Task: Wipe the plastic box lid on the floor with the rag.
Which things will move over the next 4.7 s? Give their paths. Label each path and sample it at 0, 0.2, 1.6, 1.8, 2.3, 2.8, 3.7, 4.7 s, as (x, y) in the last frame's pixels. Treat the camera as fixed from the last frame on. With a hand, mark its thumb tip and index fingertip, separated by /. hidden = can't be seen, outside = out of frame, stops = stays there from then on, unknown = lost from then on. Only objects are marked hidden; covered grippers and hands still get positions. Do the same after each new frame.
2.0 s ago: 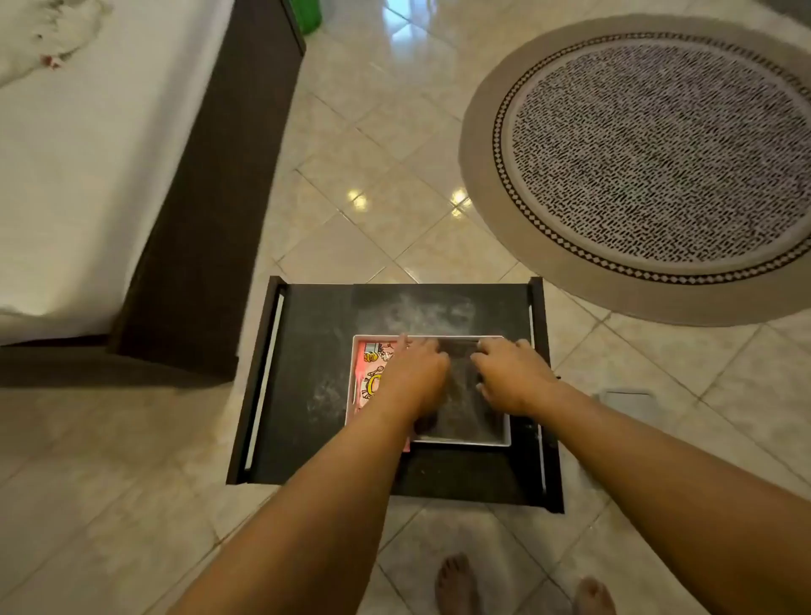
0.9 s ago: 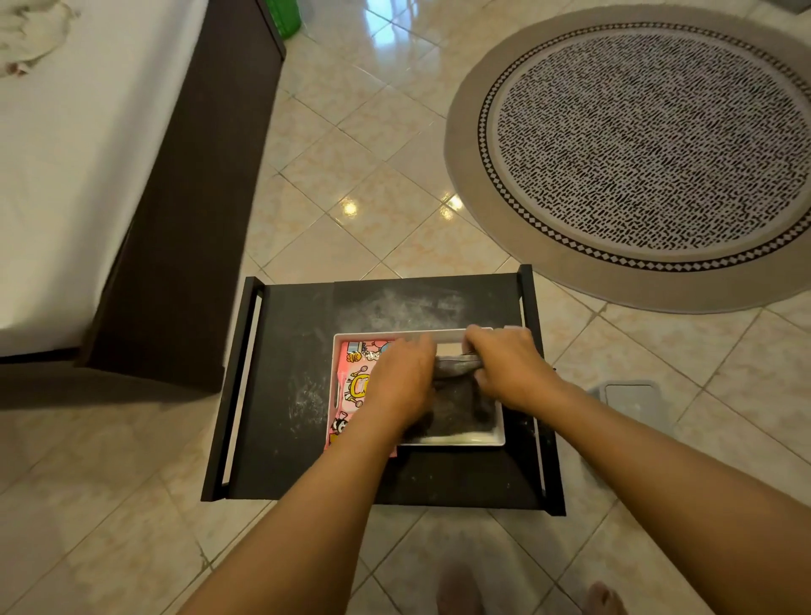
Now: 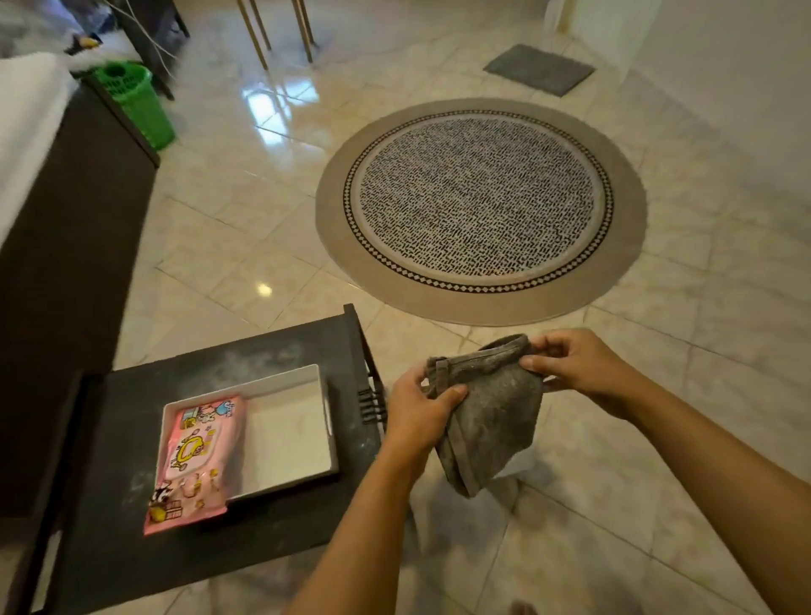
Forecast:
gray rag: (487, 408) (504, 446) (479, 439) (482, 440) (474, 439) (479, 451) (478, 444) (471, 454)
light gray lidded plastic box: (517, 462) hidden (494, 446) (497, 448) (492, 444) (489, 440) (483, 435) (480, 434)
left hand: (464, 385)/(455, 365) (486, 425)/(480, 408) (505, 440)/(491, 405) (514, 441)/(500, 405) (497, 430)/(485, 400) (506, 449)/(491, 417) (502, 435)/(492, 406) (494, 454)/(482, 425)
right hand: (524, 362)/(516, 361) (536, 406)/(532, 408) (506, 413)/(498, 393) (506, 414)/(495, 395) (503, 414)/(493, 393) (501, 413)/(492, 392) stops

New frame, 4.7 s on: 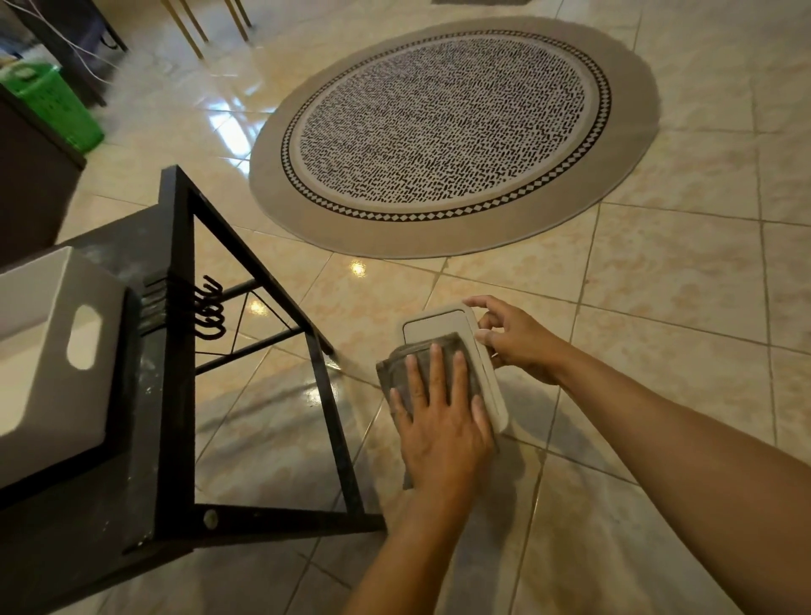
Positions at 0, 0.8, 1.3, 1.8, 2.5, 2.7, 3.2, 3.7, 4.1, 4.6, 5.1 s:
gray rag: (433, 401) (436, 378) (428, 369) (433, 391) (428, 404) (426, 393) (437, 392) (437, 379) (428, 366) (435, 382) (434, 378)
left hand: (475, 395)/(448, 350) (475, 352)/(458, 309) (455, 337)/(431, 299) (468, 370)/(442, 326) (469, 381)/(442, 339) (473, 370)/(446, 324) (470, 384)/(457, 336) (463, 374)/(450, 330) (463, 357)/(439, 313) (473, 366)/(446, 323) (472, 370)/(458, 324)
right hand: (474, 333)/(460, 303) (471, 330)/(457, 302) (474, 331)/(458, 300) (471, 332)/(457, 302) (473, 332)/(457, 303) (470, 332)/(456, 302) (463, 329)/(453, 302) (468, 326)/(454, 298) (469, 328)/(453, 300) (484, 329)/(473, 295) (500, 295)/(480, 295)

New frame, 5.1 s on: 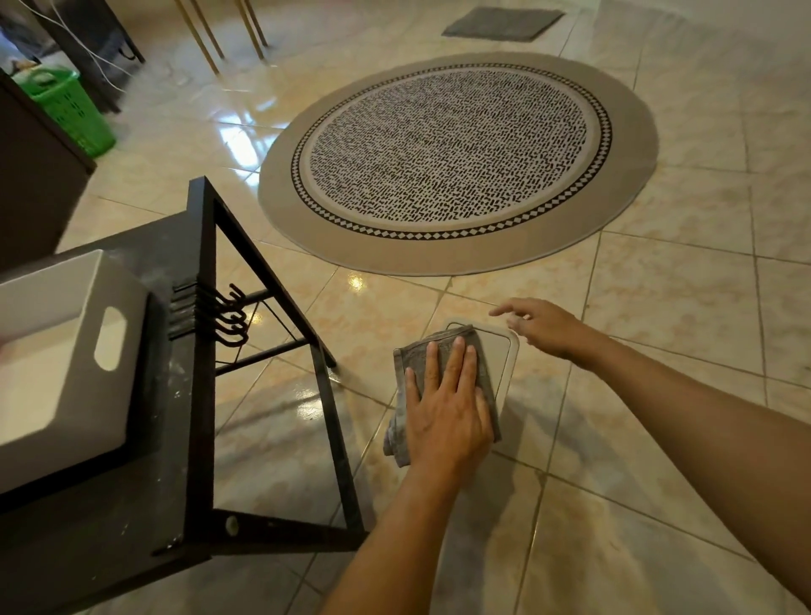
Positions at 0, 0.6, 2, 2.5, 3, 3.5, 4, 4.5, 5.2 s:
gray rag: (442, 394) (430, 378) (427, 394) (428, 391) (439, 397) (437, 389) (424, 393) (443, 390) (438, 394)
light gray lidded plastic box: (473, 384) (480, 382) (462, 391) (460, 386) (450, 388) (444, 385) (445, 384) (435, 385) (433, 385)
left hand: (480, 388)/(468, 342) (471, 384)/(455, 339) (470, 391)/(467, 354) (471, 376)/(452, 333) (490, 386)/(475, 341) (484, 367)/(469, 326) (466, 379)/(449, 335) (489, 375)/(480, 332) (482, 380)/(474, 339)
right hand: (509, 316)/(488, 314) (509, 331)/(493, 311) (497, 345)/(481, 327) (500, 346)/(483, 327) (502, 350)/(483, 327) (495, 345)/(476, 324) (492, 355)/(473, 325) stops

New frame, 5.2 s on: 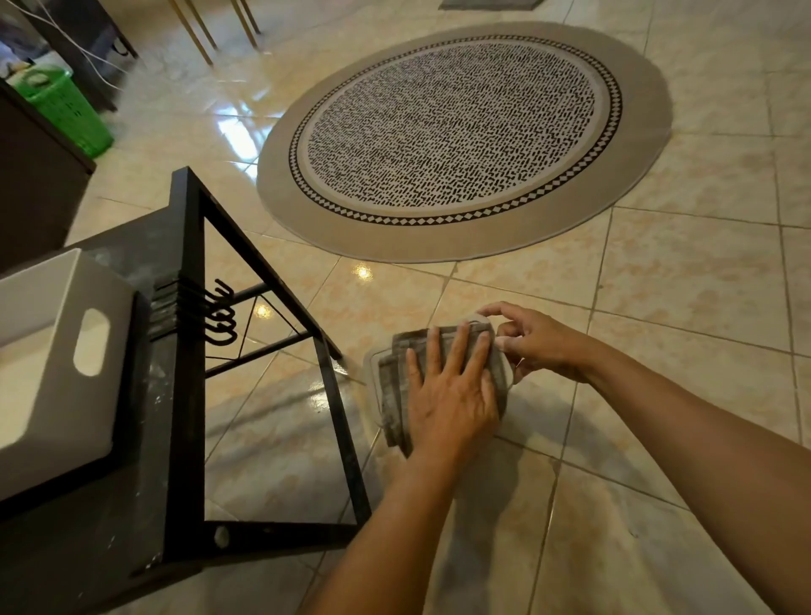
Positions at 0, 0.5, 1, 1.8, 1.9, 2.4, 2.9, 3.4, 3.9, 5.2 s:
gray rag: (444, 385) (449, 371) (432, 369) (409, 370) (397, 382) (403, 393) (421, 394) (424, 395) (435, 375) (410, 366)
left hand: (490, 369)/(479, 326) (493, 351)/(487, 310) (471, 347)/(463, 308) (448, 339)/(433, 303) (423, 351)/(403, 314) (443, 369)/(424, 326) (471, 375)/(457, 330) (470, 377)/(460, 333) (475, 349)/(467, 308) (448, 351)/(439, 309)
right hand: (496, 341)/(475, 314) (498, 342)/(472, 318) (493, 340)/(474, 314) (488, 341)/(470, 312) (489, 340)/(470, 313) (485, 340)/(467, 314) (483, 339)/(464, 313) (483, 338)/(465, 314) (486, 339)/(462, 314) (504, 318)/(492, 308)

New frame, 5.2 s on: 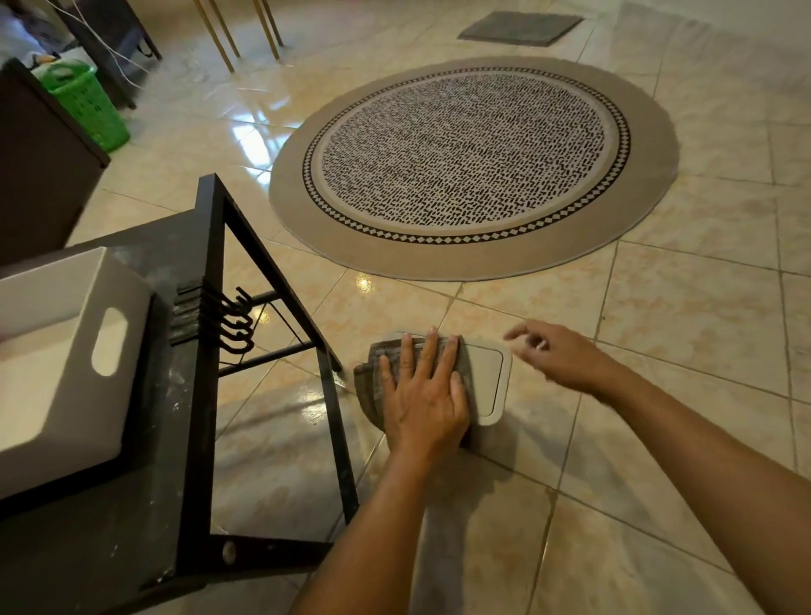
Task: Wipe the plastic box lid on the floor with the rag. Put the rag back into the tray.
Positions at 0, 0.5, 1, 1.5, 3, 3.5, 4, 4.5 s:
gray rag: (416, 385) (413, 390) (446, 414) (437, 380) (444, 313) outside outside outside
light gray lidded plastic box: (450, 384) (463, 392) (473, 391) (467, 396) (458, 413) stops
left hand: (454, 373)/(448, 330) (444, 365)/(435, 325) (480, 385)/(456, 339) (474, 369)/(447, 317) (430, 283)/(415, 279) outside outside (18, 391)/outside
right hand: (511, 344)/(500, 333) (492, 363)/(466, 338) (511, 388)/(489, 345) (503, 396)/(487, 350) (484, 260)/(475, 253) outside outside (19, 419)/(62, 363)

